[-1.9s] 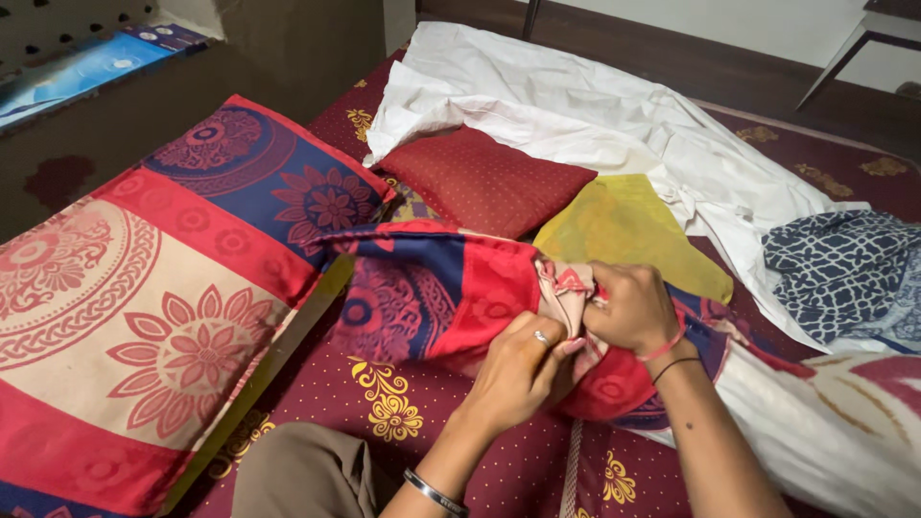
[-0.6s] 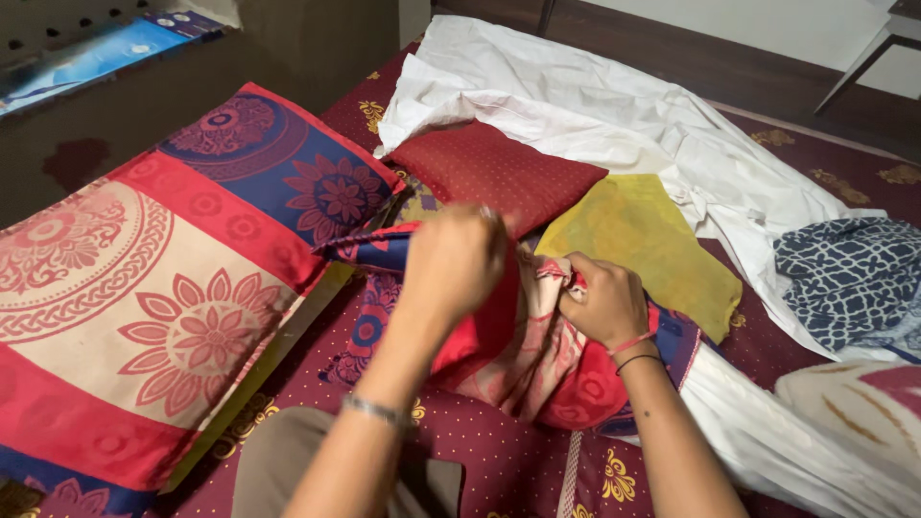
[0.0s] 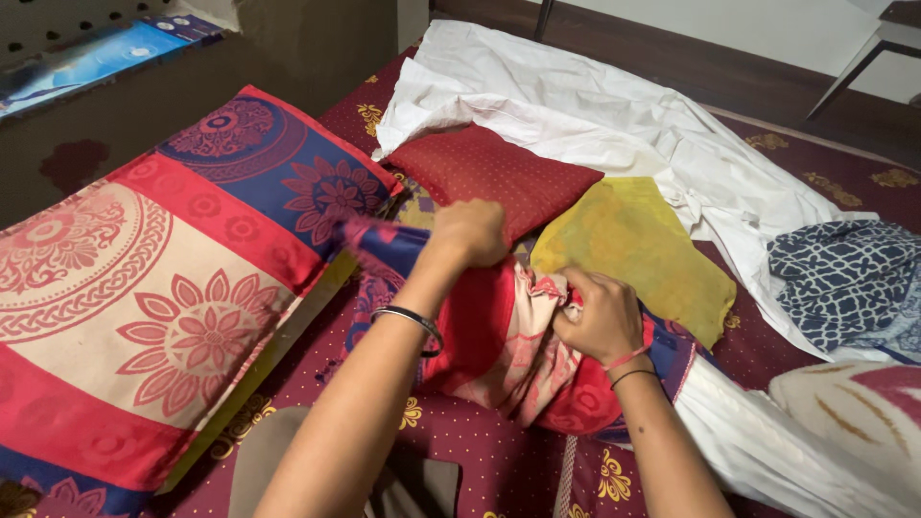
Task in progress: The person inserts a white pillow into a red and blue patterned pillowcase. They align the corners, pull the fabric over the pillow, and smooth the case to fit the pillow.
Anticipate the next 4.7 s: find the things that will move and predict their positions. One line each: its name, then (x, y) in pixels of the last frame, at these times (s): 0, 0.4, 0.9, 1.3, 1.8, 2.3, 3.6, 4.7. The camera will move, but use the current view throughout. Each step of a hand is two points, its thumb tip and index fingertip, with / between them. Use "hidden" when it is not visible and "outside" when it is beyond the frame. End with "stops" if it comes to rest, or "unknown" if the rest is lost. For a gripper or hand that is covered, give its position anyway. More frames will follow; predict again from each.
left hand: (495, 248)/(490, 239) (542, 255)/(521, 253) (564, 249)/(557, 240) (481, 330)/(452, 309) (510, 349)/(500, 348) (509, 217)/(486, 228) (514, 228)/(495, 261) (537, 267)/(531, 241)
right hand: (557, 305)/(559, 276) (561, 311)/(554, 263) (554, 308)/(541, 288) (560, 295)/(548, 269) (557, 289)/(547, 264) (553, 295)/(545, 268) (582, 301)/(585, 273) (533, 302)/(538, 253)

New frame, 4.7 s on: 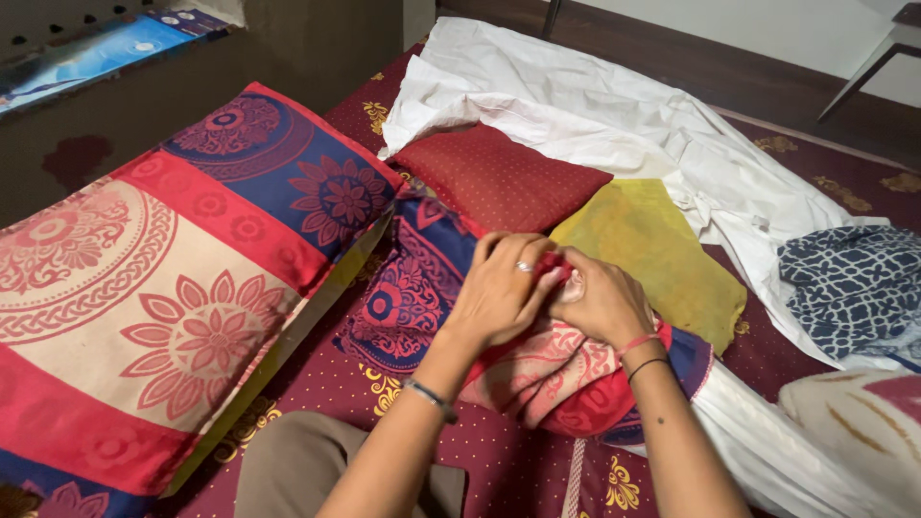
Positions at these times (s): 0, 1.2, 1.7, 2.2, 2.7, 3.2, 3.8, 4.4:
red and blue patterned pillowcase: (518, 342) (518, 328) (518, 329) (518, 331) (519, 330) (521, 332) (523, 323) (524, 321)
left hand: (555, 269)/(548, 241) (469, 313)/(465, 312) (434, 280)/(423, 263) (437, 294)/(417, 277) (497, 315)/(492, 255) (531, 317)/(532, 245) (498, 328)/(471, 318) (496, 306)/(466, 302)
right hand: (547, 303)/(552, 253) (555, 271)/(564, 274) (563, 285)/(566, 276) (536, 286)/(557, 281) (550, 280)/(563, 279) (540, 282)/(559, 262) (551, 279)/(563, 274) (544, 245)/(544, 242)

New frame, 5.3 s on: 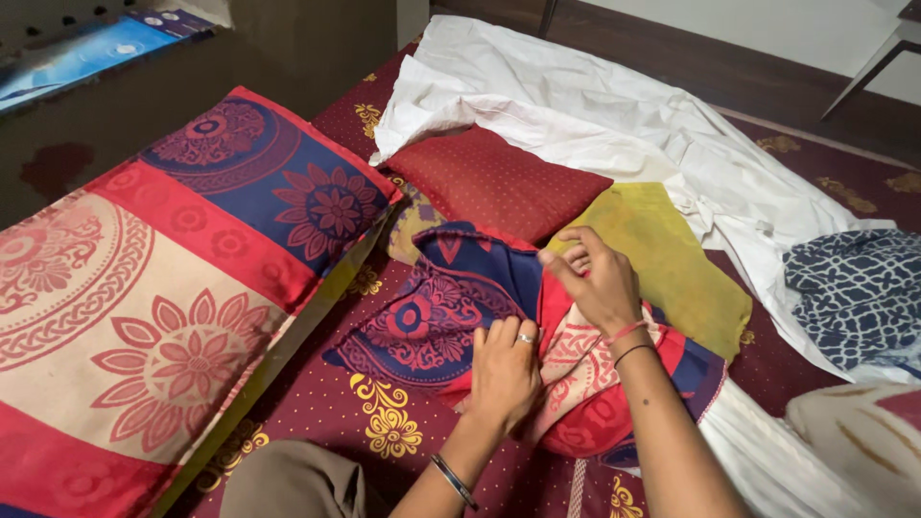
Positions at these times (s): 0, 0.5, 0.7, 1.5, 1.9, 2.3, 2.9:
red and blue patterned pillowcase: (527, 331) (532, 370) (527, 375) (533, 370) (522, 355) (525, 346) (527, 349)
white pillow: (766, 446) (778, 485) (771, 508) (779, 488) (768, 461) (766, 444) (763, 444)
left hand: (529, 349)/(530, 335) (480, 235)/(451, 255) (512, 275)/(474, 275) (530, 263)/(519, 251) (460, 322)/(424, 305) (467, 330)/(455, 328) (474, 335)/(460, 333)
right hand: (544, 254)/(561, 245) (536, 304)/(546, 289) (527, 322)/(543, 305) (519, 317)/(575, 227) (540, 268)/(549, 279) (543, 272)/(560, 285) (540, 269)/(559, 284)

